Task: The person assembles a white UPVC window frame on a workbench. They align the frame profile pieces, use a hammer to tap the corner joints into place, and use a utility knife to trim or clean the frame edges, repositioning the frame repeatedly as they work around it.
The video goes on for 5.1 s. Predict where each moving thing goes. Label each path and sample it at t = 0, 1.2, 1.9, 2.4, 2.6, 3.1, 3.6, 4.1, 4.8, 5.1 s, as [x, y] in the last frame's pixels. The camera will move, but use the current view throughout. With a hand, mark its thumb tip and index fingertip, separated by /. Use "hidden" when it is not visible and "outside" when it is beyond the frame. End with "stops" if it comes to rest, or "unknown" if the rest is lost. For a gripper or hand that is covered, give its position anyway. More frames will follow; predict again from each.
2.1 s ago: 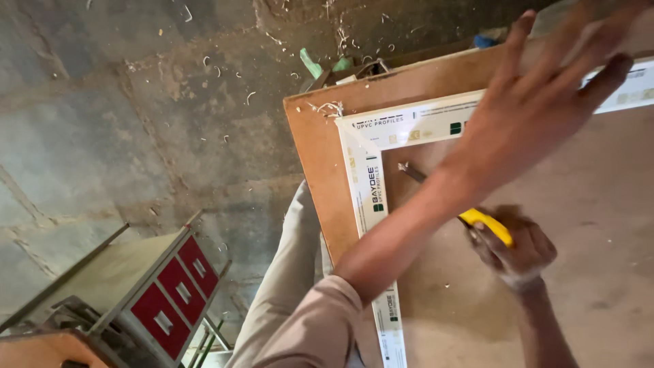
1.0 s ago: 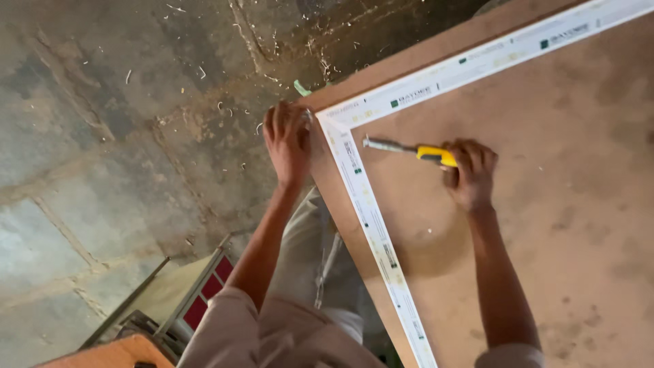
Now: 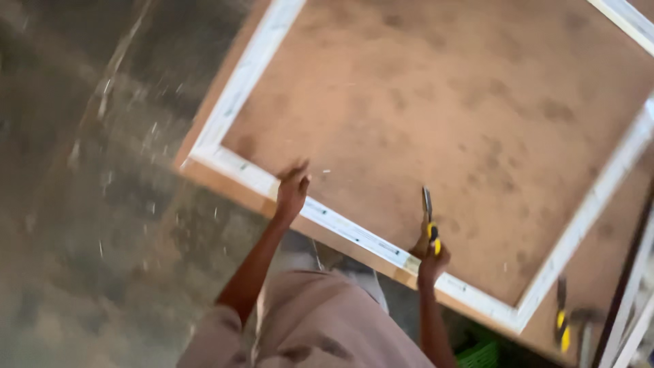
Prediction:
white UPVC window frame: [347, 229] [398, 259] [394, 247] [416, 184] [392, 141] [408, 287] [325, 182] [425, 184] [465, 219] [476, 285]
short yellow-handled chisel: [431, 227] [489, 206] stops
left hand: [310, 176]/[310, 164] [337, 219]/[337, 224] [332, 203]/[332, 201] [439, 192]/[421, 176] [426, 238]/[405, 216] [260, 235]/[243, 214] [322, 196]/[292, 171] [403, 217]/[395, 185] [390, 247]/[385, 219] [354, 302]/[355, 276]
right hand: [434, 234]/[444, 233] [491, 320]/[516, 327] [537, 341]/[556, 350] [550, 278]/[532, 266] [457, 265]/[439, 253] [543, 284]/[533, 269] [333, 242]/[309, 244] [457, 261]/[442, 260] [494, 285]/[477, 271] [534, 274]/[517, 266]

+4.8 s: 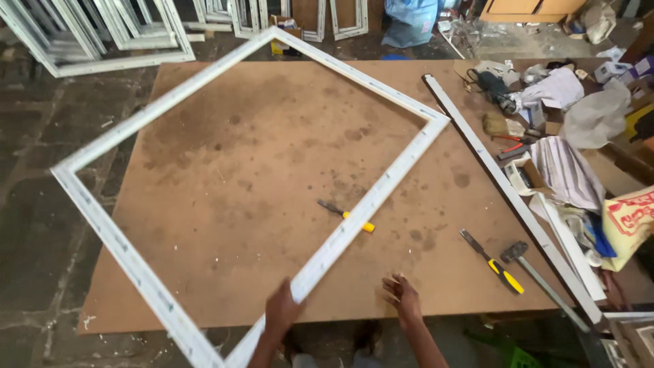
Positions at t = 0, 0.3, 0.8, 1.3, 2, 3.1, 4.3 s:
white UPVC window frame: [342, 237] [379, 279] [294, 288] [292, 285] [309, 301] [315, 293] [460, 281]
long chisel with yellow and black handle: [494, 265] [494, 265] [494, 265] [494, 265] [494, 265] [492, 269] [483, 243]
left hand: [304, 297]/[287, 276] outside/[289, 344] [198, 306]/[197, 283] [193, 291]/[199, 268] [351, 319]/[346, 296] [372, 300]/[372, 278] [485, 258]/[469, 238]
right hand: [401, 273]/[390, 273] [406, 240]/[391, 244] [345, 269]/[335, 266] [337, 274]/[318, 280] [406, 318]/[399, 312] [495, 289]/[489, 284] [481, 224]/[482, 233]

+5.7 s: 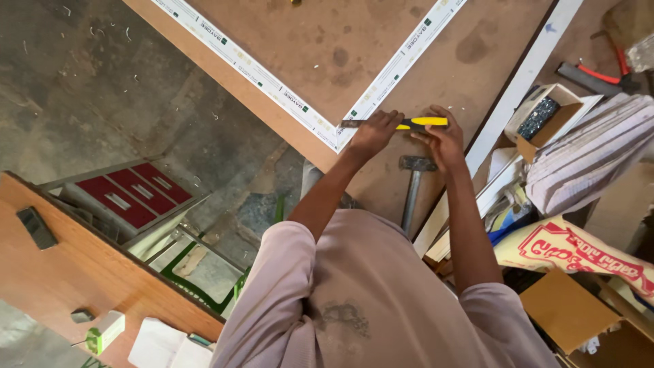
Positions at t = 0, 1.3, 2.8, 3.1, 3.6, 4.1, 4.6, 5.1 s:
long chisel with yellow and black handle: [401, 124] [395, 126] [392, 133] [391, 128] [391, 128] [386, 130] stops
hammer with metal handle: [412, 192] [415, 190] [463, 182] [473, 175] [456, 167] [461, 175] [454, 180] [469, 175]
right hand: [429, 121]/[430, 104] [409, 184]/[437, 172] [477, 149]/[462, 153] [495, 141]/[476, 141] [469, 133]/[461, 131] [472, 136]/[461, 142] [468, 145]/[456, 152] [481, 139]/[469, 144]

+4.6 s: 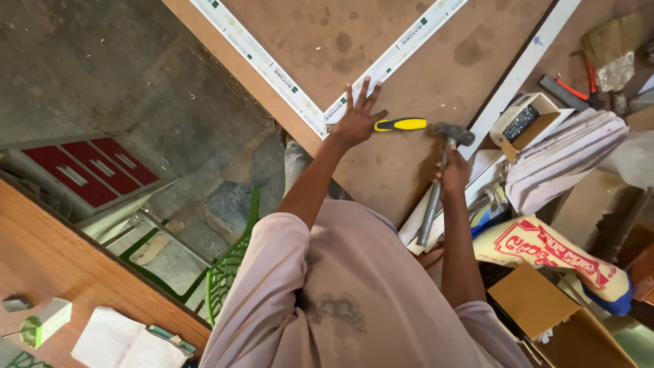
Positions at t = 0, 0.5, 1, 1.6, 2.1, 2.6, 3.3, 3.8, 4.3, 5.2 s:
long chisel with yellow and black handle: [380, 126] [380, 124] [378, 122] [376, 128] [373, 128] [371, 127] [365, 136] [367, 135] [365, 135] [365, 129]
hammer with metal handle: [441, 176] [458, 171] [447, 168] [436, 175] [441, 176] [436, 166] [435, 185] [438, 183] [431, 186] [439, 193]
left hand: [376, 126]/[389, 111] [376, 125]/[390, 111] [374, 124]/[387, 108] [373, 128]/[385, 115] [369, 128]/[383, 112] [367, 128]/[380, 113] [363, 136]/[376, 122] [365, 135]/[377, 122] [360, 136]/[376, 122] [362, 130]/[375, 117]
right hand: [454, 145]/[441, 151] [468, 140]/[456, 143] [451, 139]/[447, 139] [443, 148]/[444, 142] [449, 142]/[440, 149] [444, 137]/[443, 131] [437, 153]/[431, 155] [443, 153]/[435, 156] [430, 155]/[424, 160] [439, 160]/[432, 164]

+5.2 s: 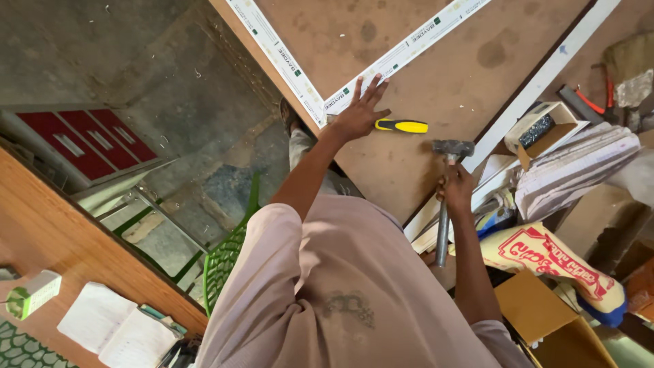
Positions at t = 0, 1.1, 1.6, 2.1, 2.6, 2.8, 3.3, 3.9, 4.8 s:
long chisel with yellow and black handle: [380, 124] [378, 120] [377, 117] [377, 114] [375, 111] [375, 109] [381, 127] [361, 167] [320, 107]
hammer with metal handle: [448, 194] [438, 187] [435, 176] [439, 178] [425, 177] [426, 172] [427, 185] [422, 196] [379, 161]
left hand: [377, 125]/[392, 113] [375, 118]/[392, 107] [374, 117]/[391, 105] [375, 112]/[391, 101] [373, 109]/[390, 100] [370, 109]/[387, 97] [381, 119]/[392, 106] [359, 164]/[373, 157] [331, 114]/[360, 107]
right hand: [451, 162]/[443, 165] [449, 155]/[437, 158] [447, 145]/[437, 147] [454, 150]/[442, 152] [442, 138]/[434, 134] [447, 132]/[439, 127] [421, 159]/[411, 156] [420, 164]/[414, 167] [381, 136]/[373, 126]

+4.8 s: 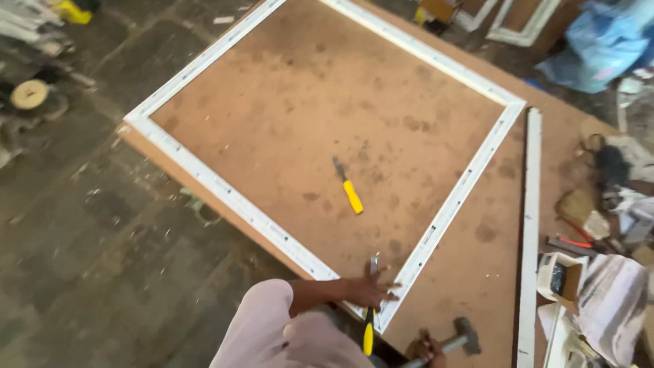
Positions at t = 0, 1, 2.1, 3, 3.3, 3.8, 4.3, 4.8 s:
long chisel with yellow and black handle: [370, 312] [316, 314] [324, 329] [328, 328] stops
hammer with metal handle: [441, 348] [286, 340] [298, 355] outside [243, 364] outside outside outside
left hand: [381, 315]/[402, 301] [318, 318]/[319, 317] [324, 332]/[337, 348] [319, 330]/[324, 331] [320, 336]/[324, 333] [317, 335]/[322, 336] [322, 334]/[326, 337] [321, 330]/[326, 334]
right hand: [431, 321]/[420, 315] [292, 327]/[294, 320] [307, 340]/[306, 335] [249, 356]/outside [245, 342]/[250, 360] [244, 367]/outside [253, 355]/[266, 367] [244, 362]/outside

